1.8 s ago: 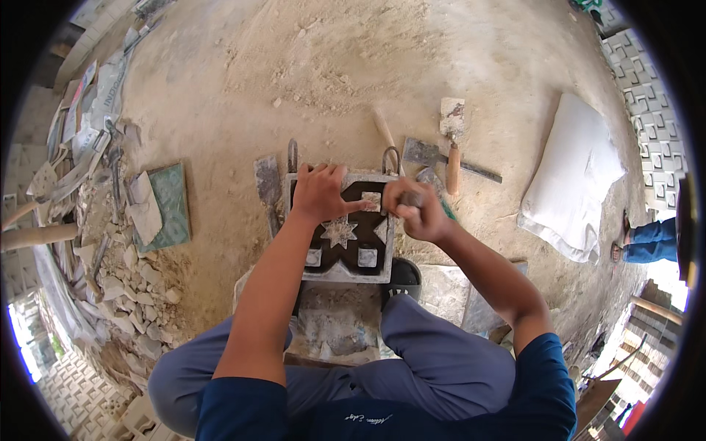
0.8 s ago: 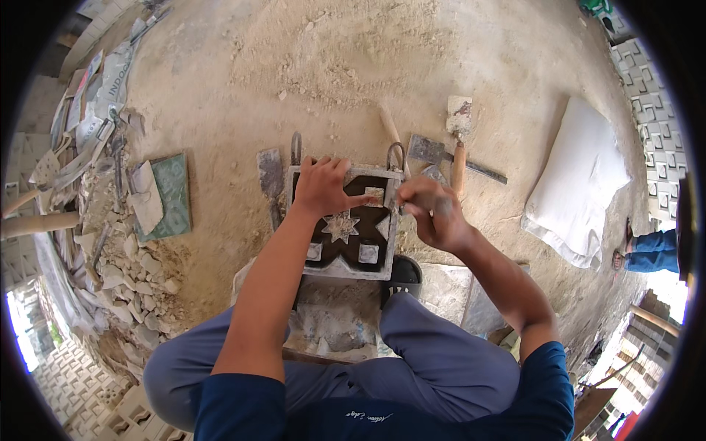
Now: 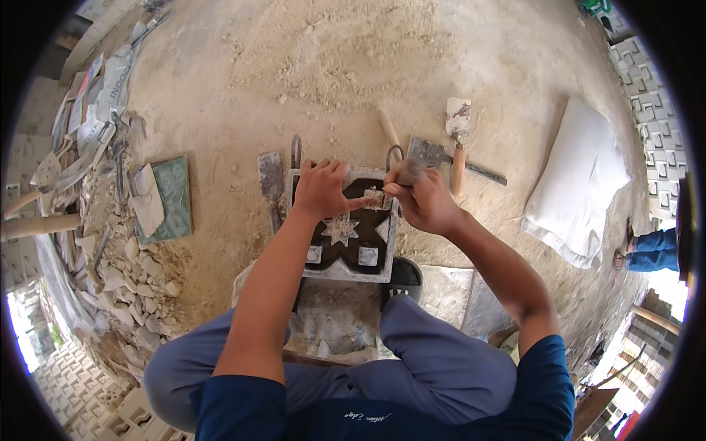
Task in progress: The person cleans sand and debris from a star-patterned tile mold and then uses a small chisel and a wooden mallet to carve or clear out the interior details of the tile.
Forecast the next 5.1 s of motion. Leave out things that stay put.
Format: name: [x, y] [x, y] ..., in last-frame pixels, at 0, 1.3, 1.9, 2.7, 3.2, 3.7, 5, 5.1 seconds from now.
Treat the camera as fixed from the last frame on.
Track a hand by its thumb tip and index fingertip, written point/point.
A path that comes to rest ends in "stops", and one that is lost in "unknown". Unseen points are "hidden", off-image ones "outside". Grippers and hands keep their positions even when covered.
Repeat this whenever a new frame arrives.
metal chisel with flat blade: [404, 180] [418, 186] [414, 186] [395, 209] [383, 204] [391, 206] [403, 198] [397, 196]
left hand: [373, 202]/[345, 172] [373, 196]/[347, 171] [364, 187]/[346, 169] [366, 186]/[345, 171] [366, 186]/[346, 170] [366, 187]/[347, 169] [368, 182]/[349, 173] [365, 178]/[350, 173]
right hand: [391, 189]/[401, 182] [405, 201]/[404, 193] [398, 200]/[401, 195] [391, 217]/[407, 224] [401, 189]/[415, 220] [399, 176]/[402, 205] [431, 176]/[433, 211] [427, 175]/[429, 211]

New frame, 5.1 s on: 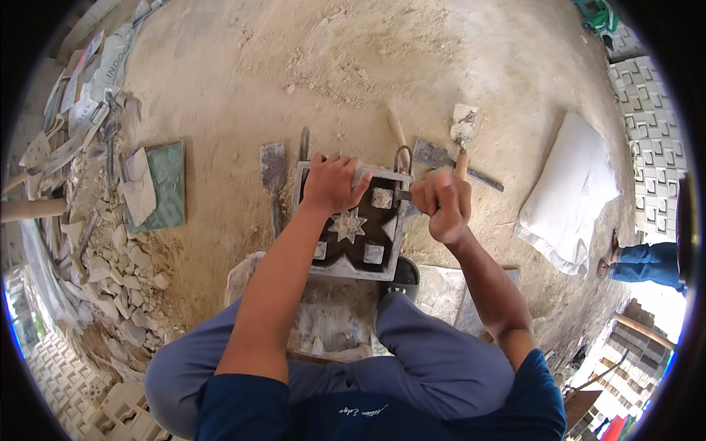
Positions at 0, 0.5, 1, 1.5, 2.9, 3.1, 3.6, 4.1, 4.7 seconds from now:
metal chisel with flat blade: [410, 196] [418, 201] [418, 201] [412, 199] [412, 199] [413, 193] [457, 195] [448, 183] [401, 186]
left hand: [368, 176]/[351, 171] [359, 171]/[349, 171] stops
right hand: [442, 178]/[439, 212] [447, 190]/[443, 218] [424, 177]/[429, 207] [421, 170]/[429, 200] [421, 181]/[428, 206] [420, 174]/[425, 201] [537, 186]/[492, 210] [548, 209]/[488, 221] [427, 192]/[428, 214]

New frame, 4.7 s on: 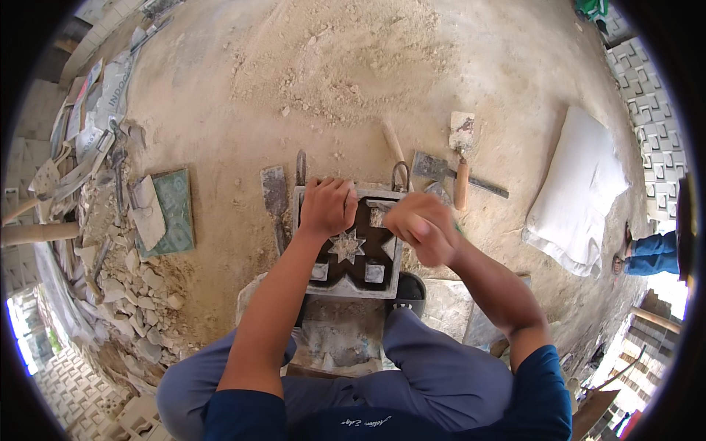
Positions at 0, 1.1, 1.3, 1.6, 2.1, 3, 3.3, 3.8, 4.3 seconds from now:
metal chisel with flat blade: [386, 209] [378, 205] [373, 204] [389, 204] [394, 210] [395, 207] [393, 209] [413, 209] [416, 217]
right hand: [410, 215]/[418, 234] [394, 212]/[408, 223] [398, 208]/[412, 224] [388, 201]/[407, 219] [365, 199]/[389, 218] [393, 215]/[408, 226] [381, 213]/[401, 222] [496, 192]/[447, 200] [490, 224]/[450, 207]

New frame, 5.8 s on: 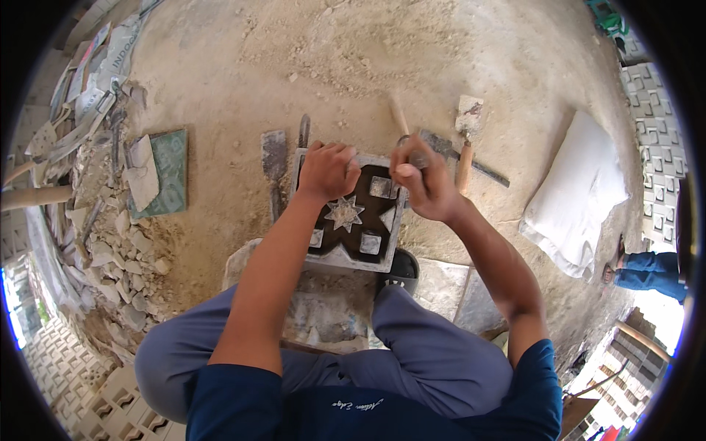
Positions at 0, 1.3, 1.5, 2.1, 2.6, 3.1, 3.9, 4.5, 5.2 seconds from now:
metal chisel with flat blade: [406, 168] [423, 186] [420, 185] [422, 191] [411, 192] [420, 193] [429, 204] [428, 233] [324, 261]
left hand: [356, 163]/[352, 159] [356, 163]/[351, 159] [355, 161]/[350, 158] [355, 162]/[349, 159] [354, 162]/[348, 159] [354, 162]/[351, 158] [324, 181]/[301, 147] [344, 189]/[328, 147] [327, 205]/[300, 188]
right hand: [403, 169]/[407, 168] [426, 176]/[431, 190] [434, 160]/[440, 194] [433, 187]/[442, 212] [414, 182]/[429, 214] [418, 166]/[427, 199] [489, 180]/[469, 213] [601, 186]/[538, 249] [381, 251]/[389, 271]

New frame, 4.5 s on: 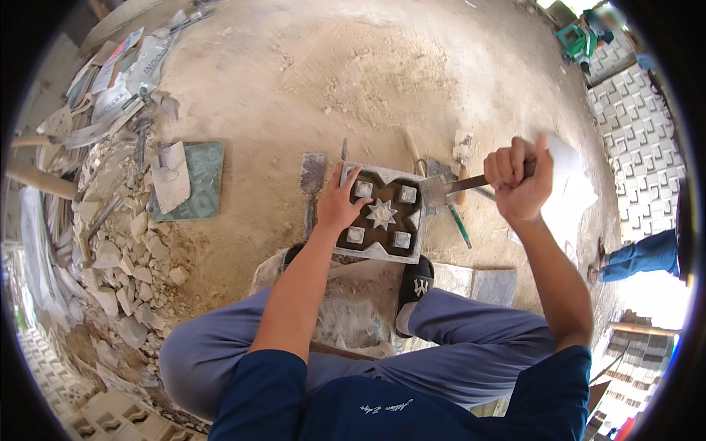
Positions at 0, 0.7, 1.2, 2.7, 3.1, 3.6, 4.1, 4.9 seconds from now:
metal chisel with flat blade: [468, 183] [409, 206] [376, 192] [371, 199] [359, 189] [367, 189] [426, 180] [396, 179]
left hand: [371, 201]/[361, 165] [356, 214]/[329, 203] [356, 217]/[329, 205] [355, 221]/[331, 210] [359, 225]/[334, 214] [355, 220]/[329, 210] [352, 217]/[328, 207] [348, 219]/[323, 212]
right hand: [544, 136]/[526, 179] [453, 183]/[447, 213] [378, 230]/[385, 230] [394, 234]/[404, 232] [380, 202]/[390, 206] [400, 184]/[407, 204] [491, 164]/[467, 186] [407, 159]/[408, 183]

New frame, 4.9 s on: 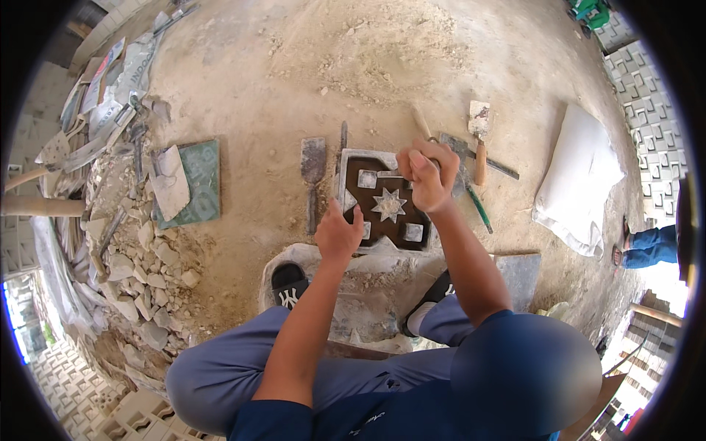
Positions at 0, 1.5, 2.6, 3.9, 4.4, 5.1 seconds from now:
metal chisel with flat blade: [402, 172] [426, 169] [415, 167] [433, 164] [430, 167] [425, 167]
right hand: [412, 148]/[417, 175] [480, 111]/[465, 156] [426, 111]/[431, 154] [465, 109]/[458, 151] [416, 114]/[430, 154] [437, 115]/[443, 153]

